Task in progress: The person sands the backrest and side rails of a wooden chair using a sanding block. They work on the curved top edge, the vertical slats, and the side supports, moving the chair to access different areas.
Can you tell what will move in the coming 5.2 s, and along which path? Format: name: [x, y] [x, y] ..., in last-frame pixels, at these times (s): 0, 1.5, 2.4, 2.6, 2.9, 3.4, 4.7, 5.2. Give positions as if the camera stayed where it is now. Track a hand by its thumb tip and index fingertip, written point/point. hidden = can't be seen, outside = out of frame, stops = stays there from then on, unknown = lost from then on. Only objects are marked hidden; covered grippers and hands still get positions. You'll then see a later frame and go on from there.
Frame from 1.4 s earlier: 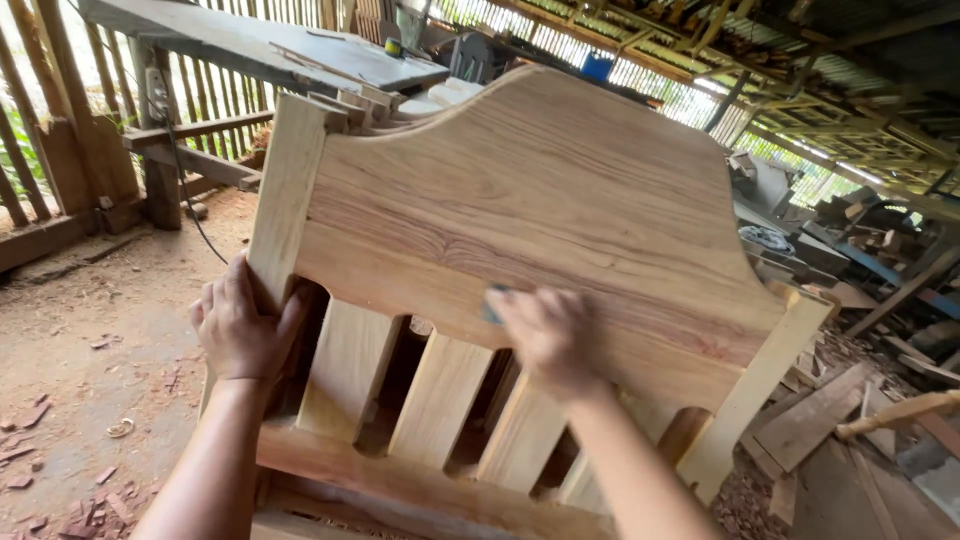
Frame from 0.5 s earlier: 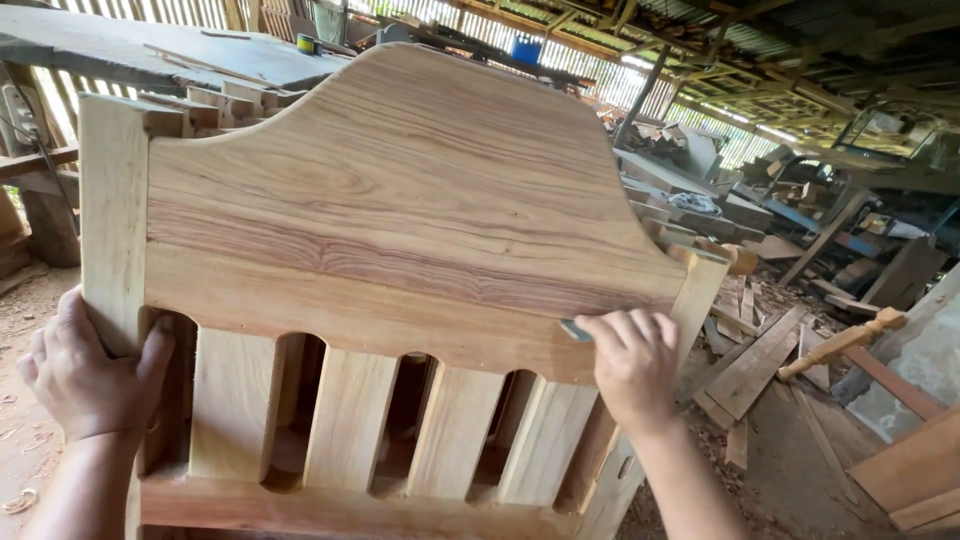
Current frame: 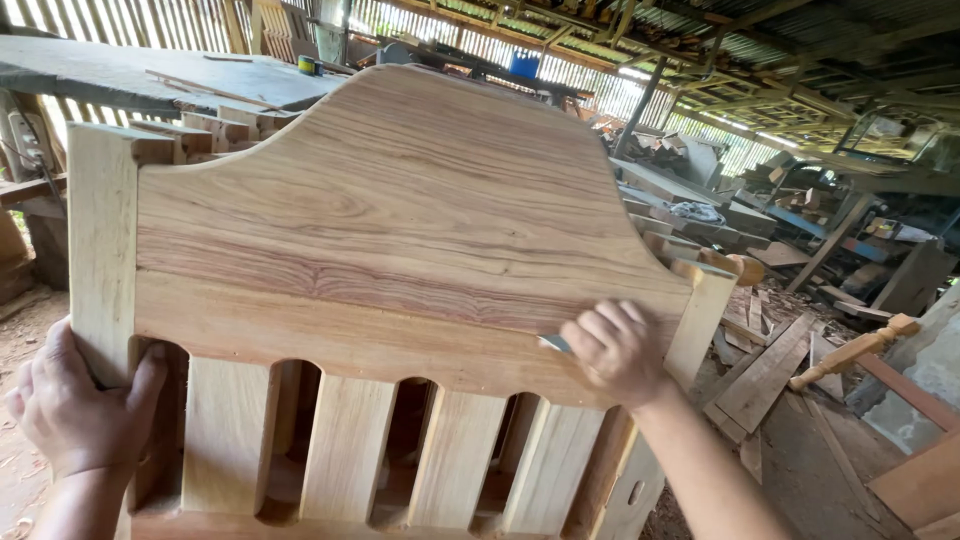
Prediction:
dark sanding block: [557, 343] [563, 341] [500, 333] [594, 352] [351, 299] hidden [708, 232] [705, 222]
slatted wooden chair panel with curved top: [382, 322] [389, 315] [373, 320] [375, 322] [394, 313] [415, 328] [404, 347] [423, 288]
left hand: [154, 363]/[75, 346] [144, 361]/[59, 341] [142, 360]/[72, 346] [141, 359]/[64, 341] [158, 366]/[73, 347] [163, 379]/[63, 348] [157, 360]/[82, 348] [132, 386]/[21, 367]
right hand: [558, 318]/[569, 326] [533, 339]/[557, 320] [500, 319]/[511, 318] [582, 351]/[605, 335] [368, 278]/[363, 284] [299, 282]/[282, 290] [686, 246]/[715, 253] [671, 225]/[697, 216]

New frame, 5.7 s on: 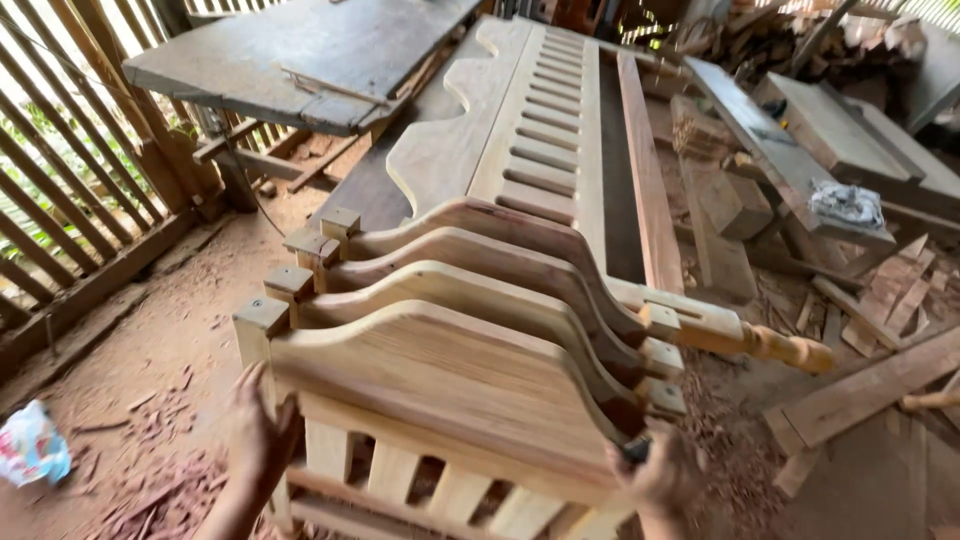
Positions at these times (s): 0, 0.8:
dark sanding block: [636, 449] [623, 538]
slatted wooden chair panel with curved top: [442, 428] [411, 495]
left hand: [300, 392]/[265, 362] [581, 507]/[571, 485]
right hand: [611, 441]/[650, 420] [594, 523]/[637, 506]

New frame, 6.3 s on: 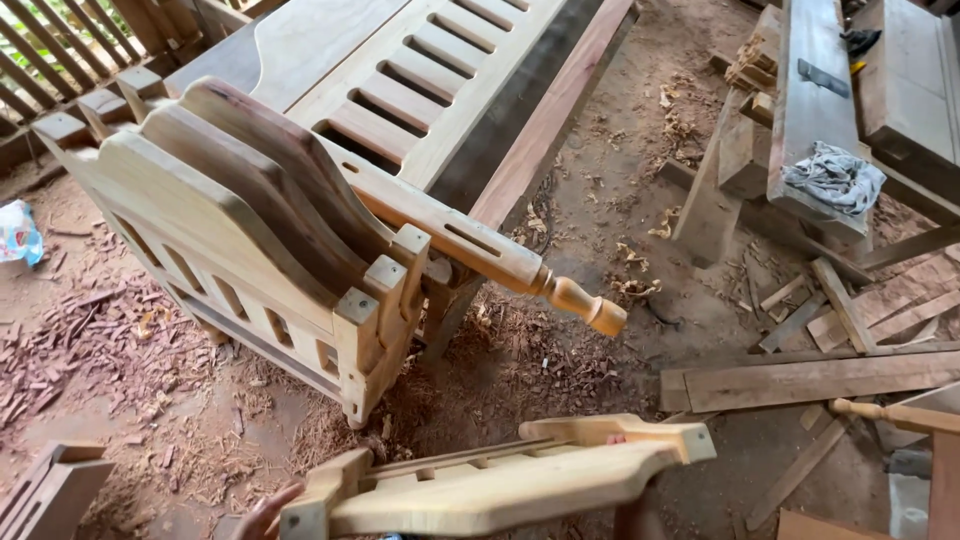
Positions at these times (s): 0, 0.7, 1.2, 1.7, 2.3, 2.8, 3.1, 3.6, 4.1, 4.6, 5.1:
dark sanding block: hidden hidden hidden [614, 368] [524, 384] [315, 321] [297, 272] [215, 193] hidden hidden hidden
slatted wooden chair panel with curved top: [495, 480] [489, 463] [506, 427] [507, 387] [499, 371] [484, 374] stops
left hand: [280, 499]/[303, 487] [315, 483]/[300, 473] [358, 472]/[337, 462] [368, 401]/[345, 393] [303, 366]/[308, 336] [227, 261]/[254, 231] [188, 206]/[189, 155] [166, 218]/[166, 181] [154, 195]/[179, 172] [148, 188]/[194, 170] [145, 192]/[181, 173]
right hand: [614, 474]/[621, 453] [618, 414]/[649, 404] [653, 413]/[682, 410] [642, 327]/[637, 334] [502, 353]/[527, 364] [327, 307]/[332, 320] [310, 246]/[315, 265] [213, 169]/[226, 189] [283, 223]/[283, 244] [296, 251]/[294, 264] [283, 239]/[289, 256]

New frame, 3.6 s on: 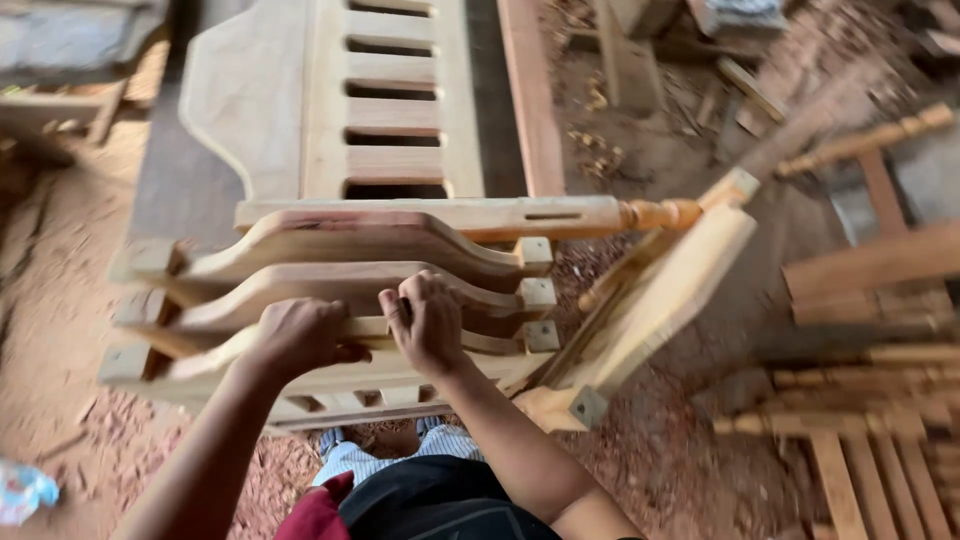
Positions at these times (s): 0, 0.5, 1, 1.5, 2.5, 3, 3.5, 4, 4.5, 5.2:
dark sanding block: [405, 309] hidden hidden hidden [421, 338] [432, 326] [445, 331] [428, 312] [411, 292] [401, 317]
left hand: [368, 356]/[331, 326] [351, 345]/[339, 311] [344, 342]/[351, 301] [343, 347]/[341, 311] [337, 346]/[340, 308] [336, 346]/[334, 308] [338, 348]/[331, 311] [336, 343]/[333, 306] [317, 350]/[310, 312] [312, 353]/[307, 313]
right hand: [391, 290]/[408, 300] [456, 297]/[460, 314] [472, 312]/[471, 323] [456, 310]/[457, 320] [439, 319]/[443, 322] [428, 318]/[433, 317] [456, 317]/[450, 329] [408, 287]/[414, 316] [406, 275]/[410, 309] [398, 293]/[407, 318]

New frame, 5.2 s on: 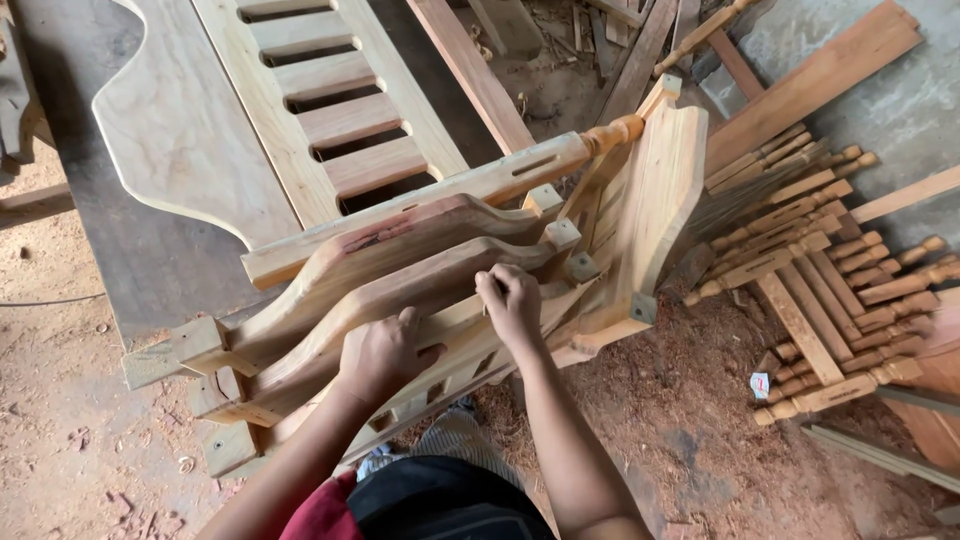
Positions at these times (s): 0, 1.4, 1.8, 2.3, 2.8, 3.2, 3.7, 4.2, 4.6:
dark sanding block: [494, 289] [520, 300] [551, 281] [525, 282] [534, 290] [528, 284] [549, 279] [527, 292] [530, 290]
left hand: [443, 350]/[415, 321] [443, 343]/[416, 316] [440, 339]/[413, 313] [441, 337]/[415, 311] [442, 337]/[415, 312] [442, 328]/[414, 305] stops
right hand: [485, 269]/[495, 289] [540, 280]/[512, 284] [574, 257]/[558, 270] [525, 292]/[528, 272] [526, 305]/[532, 272] [527, 295]/[533, 278] [541, 293]/[548, 273] [528, 303]/[532, 282] [533, 301]/[532, 289]

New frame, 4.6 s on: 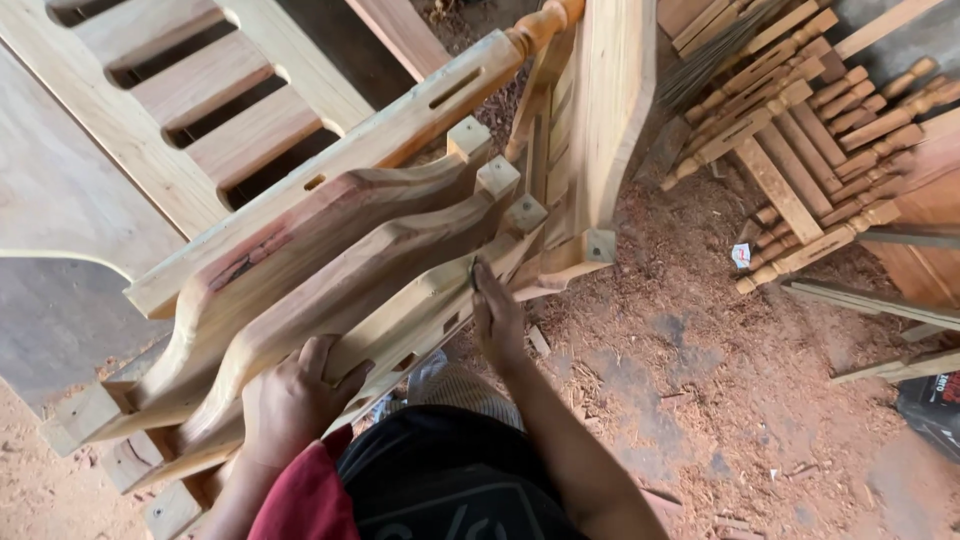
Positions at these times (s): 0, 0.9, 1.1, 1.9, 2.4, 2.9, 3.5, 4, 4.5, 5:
dark sanding block: [475, 276] [484, 263] [483, 267] [496, 254] [459, 273] [473, 272] [460, 279] [533, 294] [538, 312] [517, 289]
left hand: [369, 365]/[331, 343] [364, 371]/[331, 344] [366, 369]/[333, 343] [361, 370]/[328, 344] [364, 371]/[329, 347] [364, 373]/[331, 350] [361, 371]/[327, 345] [400, 345]/[423, 302] [478, 295]/[500, 246] [425, 317]/[417, 261]
right hand: [483, 286]/[477, 275] [486, 283]/[484, 255] [484, 284]/[487, 253] [495, 271]/[496, 242] [472, 294]/[469, 266] [482, 289]/[479, 260] [466, 290]/[465, 266] [551, 287]/[539, 276] [555, 307]/[534, 296] [519, 281]/[500, 267]

